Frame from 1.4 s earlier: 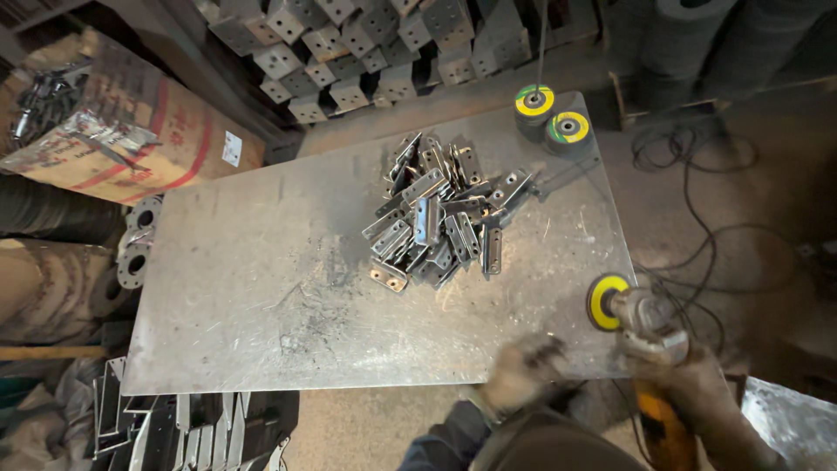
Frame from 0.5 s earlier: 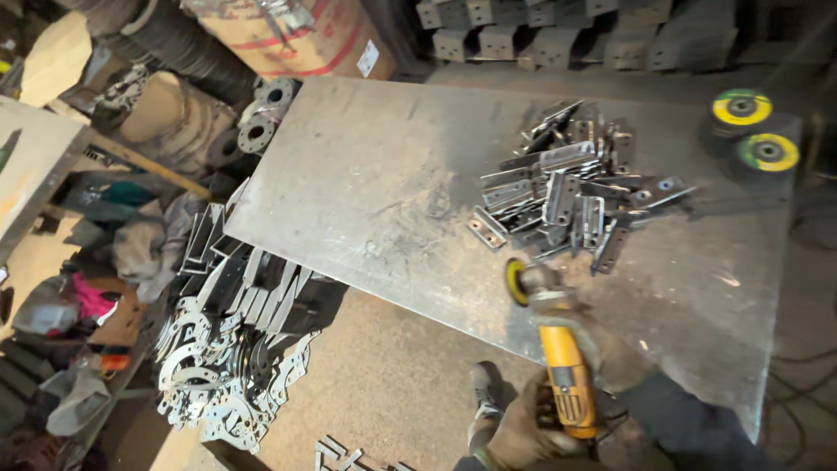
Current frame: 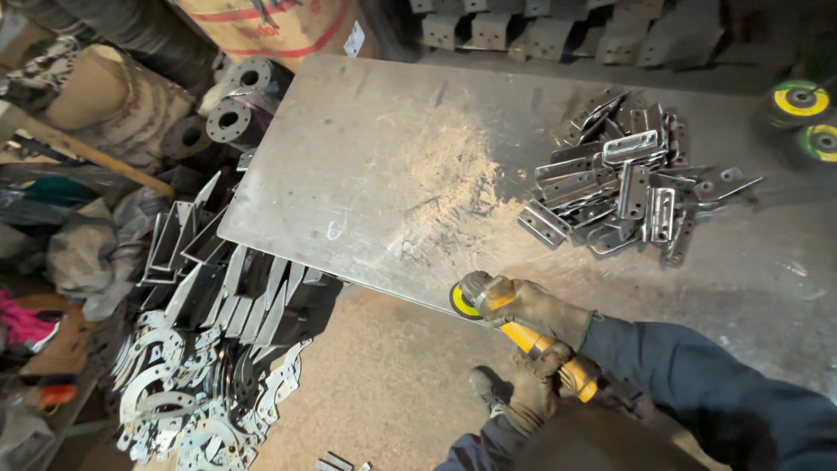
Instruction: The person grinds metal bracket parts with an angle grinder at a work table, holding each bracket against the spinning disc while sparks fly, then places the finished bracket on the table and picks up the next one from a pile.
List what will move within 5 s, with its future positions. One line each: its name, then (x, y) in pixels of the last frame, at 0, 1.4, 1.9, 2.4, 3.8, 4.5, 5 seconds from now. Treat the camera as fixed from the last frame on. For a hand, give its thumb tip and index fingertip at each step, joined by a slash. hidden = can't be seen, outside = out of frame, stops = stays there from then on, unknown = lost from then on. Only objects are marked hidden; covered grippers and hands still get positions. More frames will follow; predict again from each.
yellow angle grinder: (521, 331) (512, 235) (488, 202) (466, 175) (549, 192) (663, 342) (708, 354)
left hand: (556, 354)/(552, 345) (512, 218)/(520, 221) (475, 177)/(482, 183) (444, 139)/(451, 147) (533, 160)/(551, 156) (556, 325)/(612, 286) (698, 390)/(691, 375)
right hand: (489, 320)/(484, 304) (491, 189)/(492, 179) (457, 151)/(454, 135) (438, 136)/(443, 125) (554, 128)/(568, 130) (700, 307)/(686, 299) (727, 335)/(710, 330)

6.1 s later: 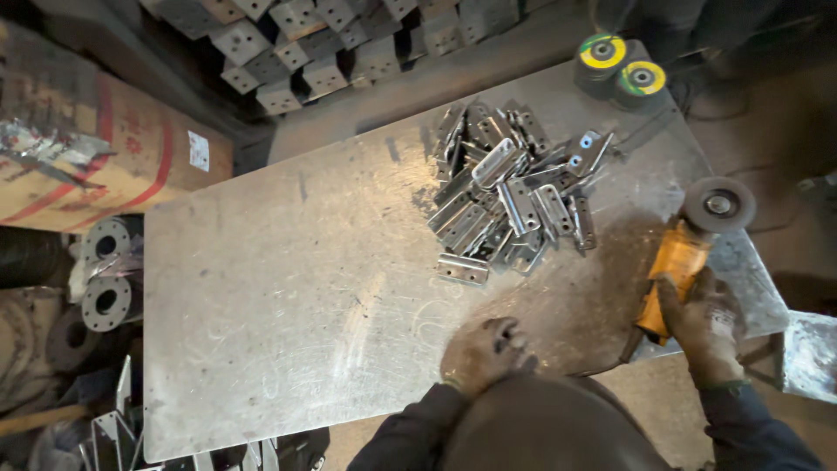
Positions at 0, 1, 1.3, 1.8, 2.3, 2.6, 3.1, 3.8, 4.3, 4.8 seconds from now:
pile of steel angle brackets: (507, 190) (501, 196) (504, 205) (508, 221) (453, 285) (438, 297) (442, 287) (447, 279) (442, 279) (449, 274)
steel angle bracket with holes: hidden hidden hidden hidden hidden (326, 302) (299, 343) (283, 352) (284, 354) (298, 355)
steel angle bracket with holes: hidden hidden hidden hidden hidden hidden hidden (404, 247) (388, 258) (368, 282)
left hand: (517, 350)/(508, 326) (453, 173)/(425, 149) (465, 130)/(443, 97) (444, 172)/(443, 143) (361, 271)/(357, 262) (311, 318)/(311, 308) (294, 353)/(275, 347) (344, 368)/(327, 354) (304, 383)/(284, 380) (300, 371)/(302, 366)
right hand: (658, 282)/(695, 276) (489, 146)/(521, 109) (478, 148)/(509, 118) (487, 131)/(510, 128) (424, 240)/(411, 226) (390, 253)/(386, 246) (393, 254)/(397, 243) (395, 258)/(403, 240) (373, 262)/(379, 249) (342, 259)/(333, 278)

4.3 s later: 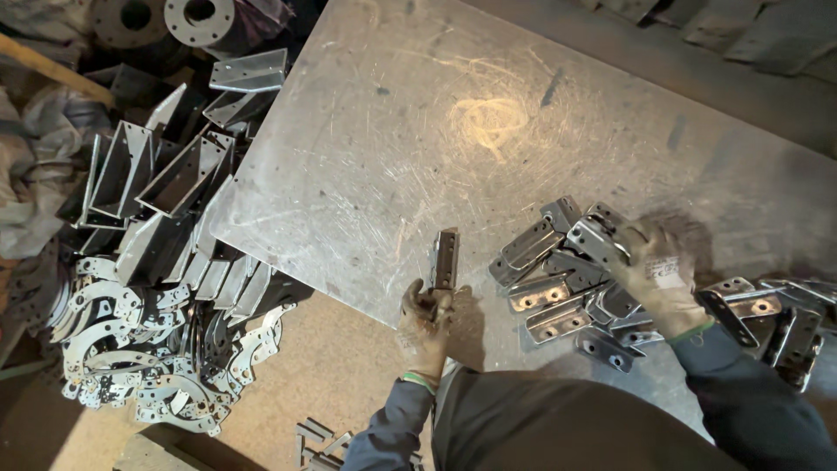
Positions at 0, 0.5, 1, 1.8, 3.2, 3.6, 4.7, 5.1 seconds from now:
pile of steel angle brackets: (578, 281) (607, 280) stops
steel angle bracket with holes: (446, 259) (439, 261) (438, 264) (448, 261) (653, 407) outside (705, 434) (705, 434)
steel angle bracket with holes: (598, 243) (559, 250) (545, 264) (538, 261) (625, 287) stops
left hand: (447, 302)/(420, 279) (430, 276)/(428, 270) (421, 285)/(426, 282) (433, 285)/(430, 274) (637, 434)/(646, 438) outside (656, 452)/(645, 417) outside/(710, 470)
right hand: (607, 247)/(617, 237) (580, 219)/(542, 223) (549, 252)/(571, 242) (551, 252)/(557, 255) (699, 431)/(707, 407) outside outside outside

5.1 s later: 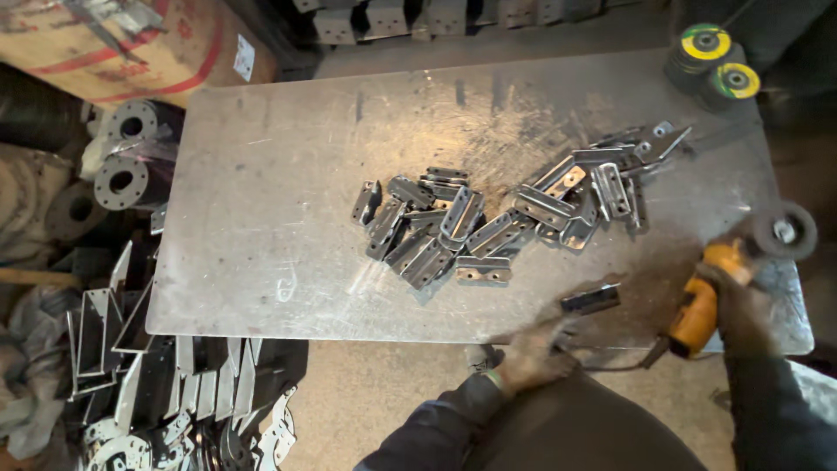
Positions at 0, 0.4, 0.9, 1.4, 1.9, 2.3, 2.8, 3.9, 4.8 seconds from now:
yellow angle grinder: (721, 277) (745, 328) (757, 335) outside outside outside outside (784, 367) (696, 316)
steel angle bracket with holes: (591, 300) (591, 300) (591, 300) (591, 300) (591, 300) (591, 300) (595, 297) (645, 317) (646, 318)
left hand: (579, 360)/(576, 319) (677, 395)/(666, 318) (692, 414)/(688, 353) (784, 429)/(803, 347) (755, 406)/(778, 377) (742, 411)/(760, 379) (574, 300)/(572, 284) (644, 346)/(632, 282) (660, 352)/(637, 283)
right hand: (704, 265)/(703, 263) (747, 316)/(740, 305) (772, 324)/(758, 301) outside outside outside outside (761, 386)/(777, 353) (686, 341)/(713, 309)

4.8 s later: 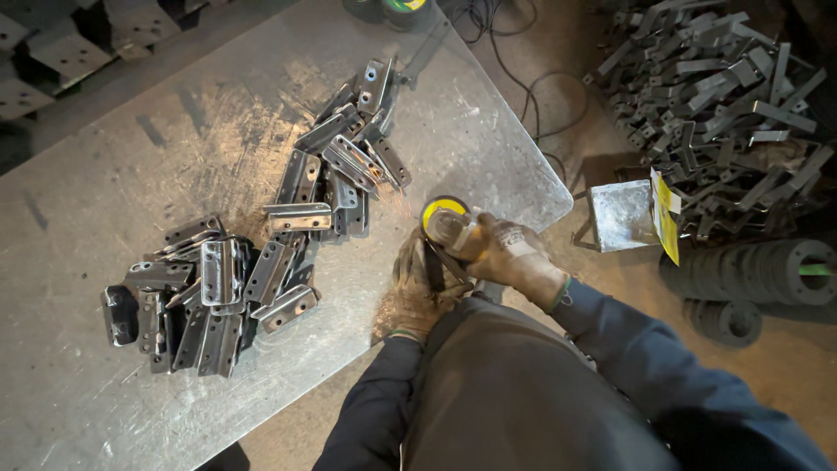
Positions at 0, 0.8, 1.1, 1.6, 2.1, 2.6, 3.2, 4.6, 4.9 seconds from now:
yellow angle grinder: (473, 242) (536, 268) (522, 262) (520, 256) (499, 261) (499, 260) (485, 246) (535, 240) (530, 249)
left hand: (466, 288)/(416, 241) (468, 287)/(421, 239) (467, 284)/(420, 238) (470, 284)/(419, 237) (468, 282)/(422, 238) (470, 282)/(421, 239) (467, 282)/(420, 239) (451, 287)/(430, 265) (429, 261)/(421, 250)
right hand: (474, 272)/(482, 227) (530, 297)/(547, 246) (519, 292)/(526, 243) (516, 286)/(524, 239) (500, 292)/(509, 248) (502, 288)/(509, 248) (490, 276)/(496, 233) (529, 276)/(547, 221) (521, 283)/(532, 232)

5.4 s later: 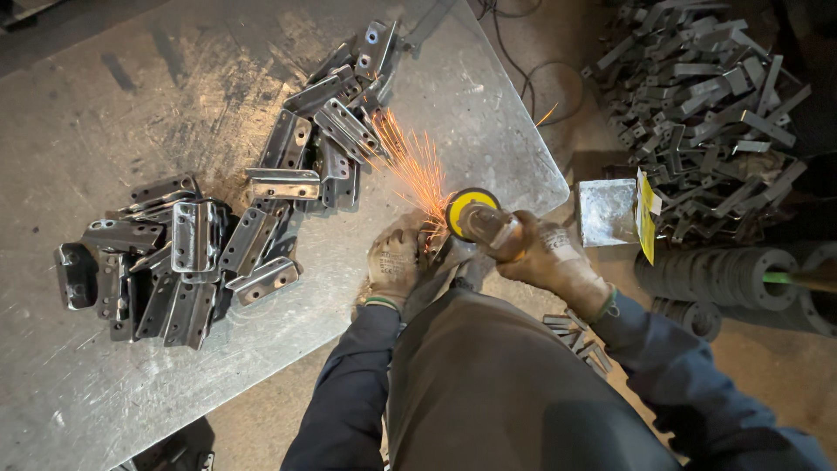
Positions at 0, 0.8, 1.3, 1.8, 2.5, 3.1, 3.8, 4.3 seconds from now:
yellow angle grinder: (501, 234) (515, 222) (497, 232) (496, 237) (500, 228) (504, 264) (484, 273) (483, 273)
steel angle bracket with holes: (434, 241) (437, 232) (435, 236) (432, 239) (438, 238) (435, 239) (429, 260) (430, 258)
left hand: (422, 238)/(411, 239) (423, 237)/(412, 235) (419, 234)/(411, 238) (420, 237)/(411, 235) (424, 240)/(417, 238) (420, 251)/(407, 254) (422, 260)/(414, 254) (429, 264)/(419, 255)
right hand: (501, 270)/(512, 214) (509, 256)/(528, 202) (491, 263)/(506, 206) (489, 265)/(510, 215) (497, 265)/(511, 219) (497, 296)/(506, 245) (484, 302)/(493, 249) (481, 308)/(494, 253)

